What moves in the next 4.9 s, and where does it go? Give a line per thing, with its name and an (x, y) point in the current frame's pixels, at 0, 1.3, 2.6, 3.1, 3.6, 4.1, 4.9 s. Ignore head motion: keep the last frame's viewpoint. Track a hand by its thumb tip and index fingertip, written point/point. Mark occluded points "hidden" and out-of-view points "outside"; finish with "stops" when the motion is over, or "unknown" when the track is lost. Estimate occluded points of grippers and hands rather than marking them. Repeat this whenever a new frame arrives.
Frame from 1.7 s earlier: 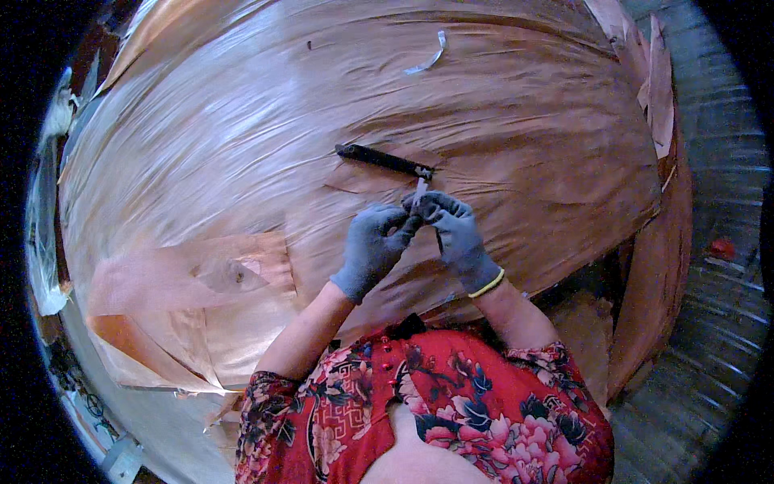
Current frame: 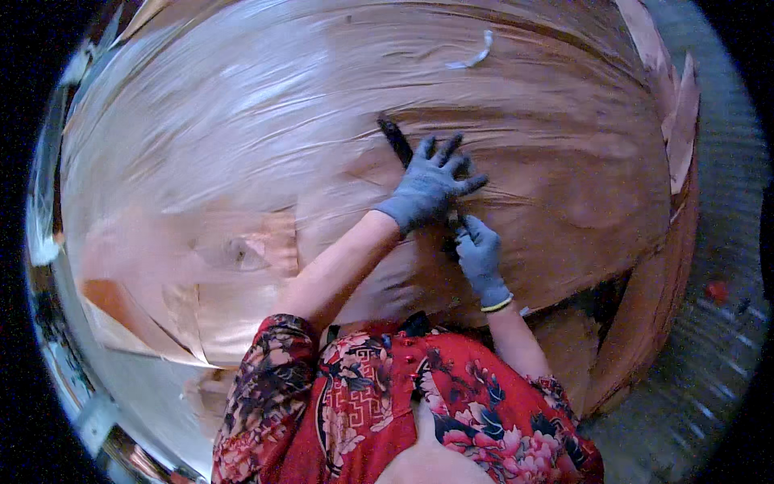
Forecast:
black utility knife: (399, 144) (395, 147) (351, 131) (312, 155) (274, 178) (305, 185) (278, 152)
white tape strip: (457, 211) (356, 123) stops
long veneer strip: (127, 254) (127, 254) (143, 238) (128, 249) (134, 253) (138, 254) (143, 263)
left hand: (454, 183)/(473, 168) (364, 168)/(311, 127) (273, 198)/(279, 212) (276, 185)/(248, 171) (277, 179)/(250, 162) (289, 177)/(240, 168) (298, 176)/(238, 169)
right hand: (457, 223)/(451, 219) (415, 172)/(442, 134) (359, 137)/(363, 134) (324, 155)/(340, 151) (306, 174)/(310, 165) (344, 176)/(343, 169) (294, 154)/(291, 154)

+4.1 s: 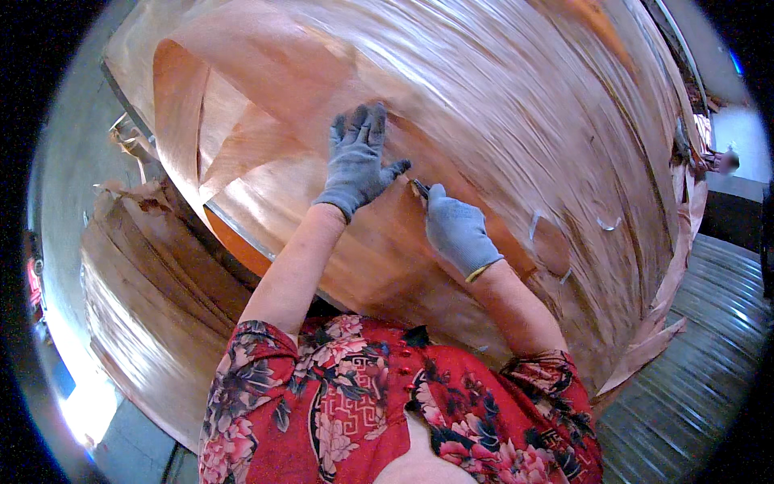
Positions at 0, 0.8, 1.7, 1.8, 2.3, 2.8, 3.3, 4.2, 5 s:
black utility knife: (422, 191) (444, 152) (487, 220) (482, 218) (489, 219) (547, 227) (535, 226) (528, 197) (543, 227)
long veneer strip: (248, 54) (241, 68) (243, 58) (242, 54) (274, 41) (299, 25) (301, 25) (295, 15) (341, 4)
left hand: (400, 160)/(379, 107) (410, 170)/(376, 106) (390, 166)/(364, 100) (388, 163)/(361, 98) (428, 171)/(407, 106) (499, 198)/(480, 129) (494, 197)/(476, 125) outside (489, 100)/(522, 115)
right hand: (438, 209)/(441, 203) (429, 155)/(427, 151) (474, 225)/(486, 213) (474, 221)/(485, 210) (472, 198)/(472, 206) (531, 207)/(531, 218) (514, 205)/(512, 218) (508, 200)/(507, 200) (520, 193)/(516, 205)

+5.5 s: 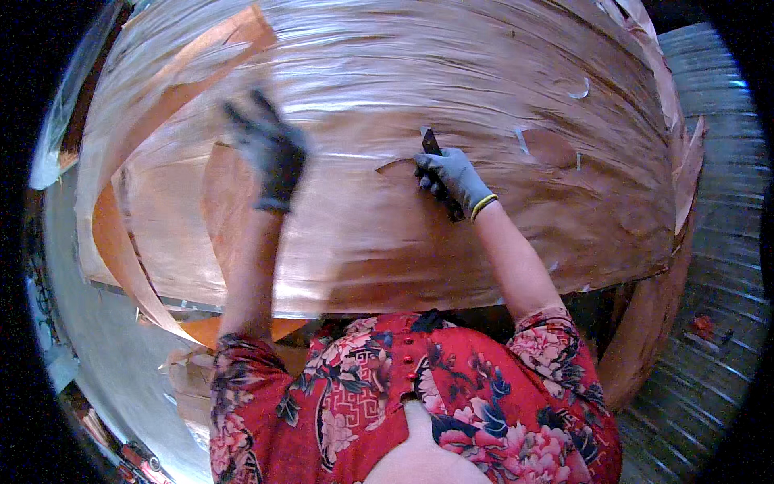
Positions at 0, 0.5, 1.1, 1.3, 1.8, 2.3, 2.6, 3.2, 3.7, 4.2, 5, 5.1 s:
black utility knife: (441, 174) (423, 136) (429, 156) stops
white tape strip: (582, 93) (582, 93) (582, 93) (578, 103) (568, 84) (507, 132) (463, 184) (465, 176) (439, 185) (456, 212) (443, 202) (446, 200)
small oval veneer patch: (400, 169) (400, 158) hidden hidden hidden (403, 156) (412, 158) (418, 163) stops
left hand: (297, 124)/(263, 87) (388, 175)/(382, 139) (378, 190)/(367, 154) (376, 194)/(364, 157) (377, 194)/(364, 157) (385, 183)/(381, 141) (403, 172)/(403, 137) (413, 170)/(414, 137) (431, 175)/(438, 185) (441, 191)/(441, 209) (417, 176)/(421, 183) (413, 177)/(419, 183)
right hand: (415, 155)/(420, 169) (401, 147)/(409, 147) (589, 103)/(597, 101) (581, 97)/(589, 101) (566, 81)/(565, 79) (504, 141)/(498, 143) (463, 181)/(459, 188) (469, 185)/(473, 179) (452, 200)/(453, 182) (488, 205)/(456, 178) (470, 229)/(459, 225) (469, 229)/(459, 224)

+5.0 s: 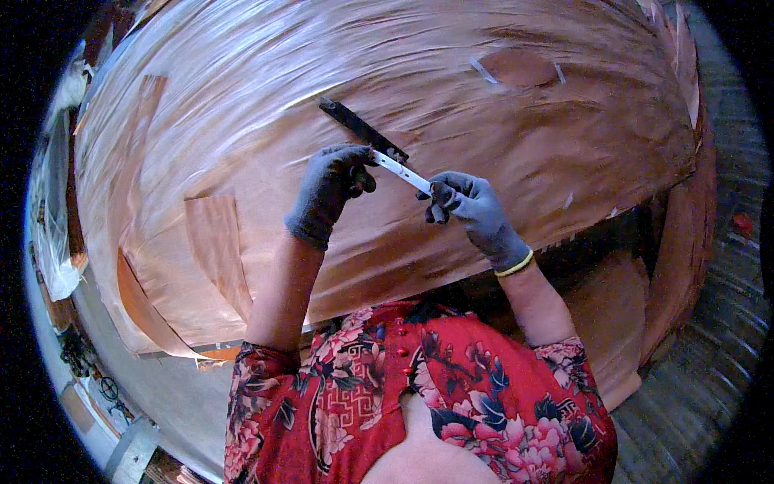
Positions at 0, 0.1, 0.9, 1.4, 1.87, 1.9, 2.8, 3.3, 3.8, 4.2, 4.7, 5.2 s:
white tape strip: (402, 172) (404, 168) (403, 184) (430, 166) (426, 164) (426, 165) (489, 148) (391, 209) (365, 175) (366, 179) (360, 178) (311, 224)
left hand: (365, 153)/(373, 158) (361, 155)/(372, 160) (380, 175)/(394, 193) (349, 157)/(367, 167) (398, 163)/(401, 119) (399, 164)/(405, 123) (410, 171)/(422, 157) (302, 196)/(272, 164) (336, 177)/(332, 138) (349, 186)/(358, 159) (346, 195)/(357, 178) (326, 180)/(309, 134)
right hand: (441, 193)/(429, 191) (439, 193)/(429, 190) (412, 192)/(409, 169) (424, 154)/(419, 174) (417, 146)/(414, 167) (416, 146)/(414, 167) (483, 153)/(489, 163) (376, 185)/(376, 196) (348, 149)/(348, 163) (360, 183)/(365, 197) (360, 190)/(366, 206) (327, 228)/(343, 223)

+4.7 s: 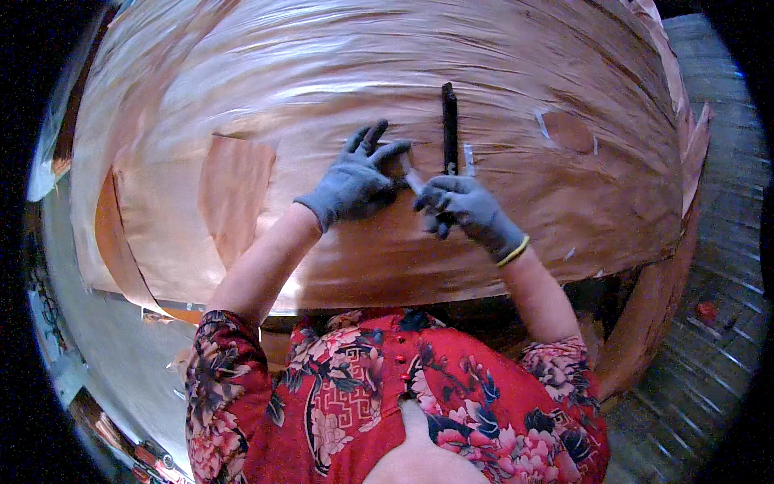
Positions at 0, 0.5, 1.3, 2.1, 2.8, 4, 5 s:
black utility knife: (450, 131) (450, 131) (464, 129) (462, 108) (241, 285) (215, 279) (84, 224)
white tape strip: (414, 179) (351, 206) (228, 304) (246, 341) (176, 293) hidden hidden
long veneer strip: (114, 157) (114, 157) (114, 157) (117, 254) (143, 202) (170, 475) (135, 419)
triangular veneer scrap: (237, 194) (237, 194) (237, 194) (237, 194) (238, 213) (233, 216) hidden
left hand: (389, 190)/(405, 177) (378, 169)/(387, 119) (238, 264)/(184, 261) (247, 311)/(210, 335) (171, 279)/(147, 285) (175, 471)/(169, 465) (124, 381)/(127, 376)
right hand: (422, 190)/(417, 207) (374, 215)/(382, 217) (459, 146)/(471, 121) (462, 120)/(478, 104) (252, 286)/(250, 276) (219, 263)/(215, 262) (91, 219)/(92, 212)

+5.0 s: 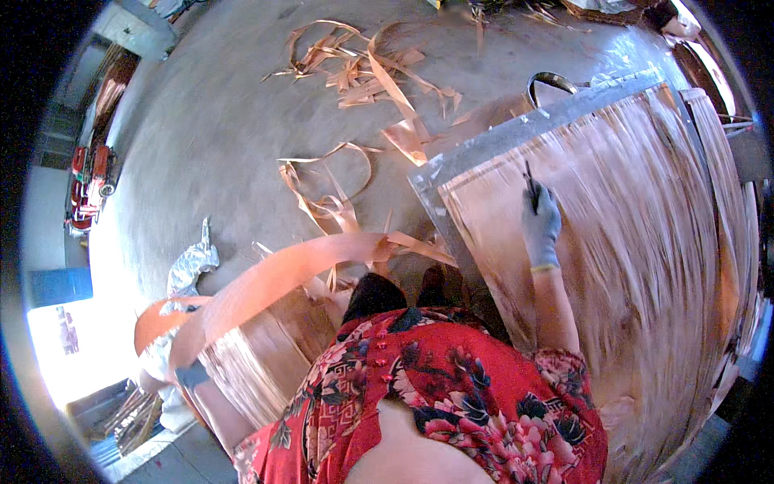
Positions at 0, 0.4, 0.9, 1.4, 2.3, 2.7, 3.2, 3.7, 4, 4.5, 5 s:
black utility knife: (531, 189) (516, 148) (536, 171) (541, 185) (634, 126) (659, 143) (644, 164) (662, 38) (676, 40) (701, 68) (697, 116)
long veneer strip: (206, 324) (239, 250) hidden hidden outside outside (624, 4) (658, 9) (665, 9) (683, 81) (682, 110)
left hand: (235, 261)/(239, 253) (351, 204)/(351, 203) (318, 133)/(320, 132) (370, 44)/(372, 45) outside outside outside outside outside unknown
right hand: (528, 192)/(532, 186) (526, 165)/(531, 143) (538, 189)/(552, 172) (534, 196)/(555, 191) (631, 116)/(625, 124) (658, 137)/(655, 151) (642, 159)/(642, 169) (647, 25)/(669, 43) (667, 23)/(683, 50) (688, 55)/(690, 62) (694, 107)/(692, 113)

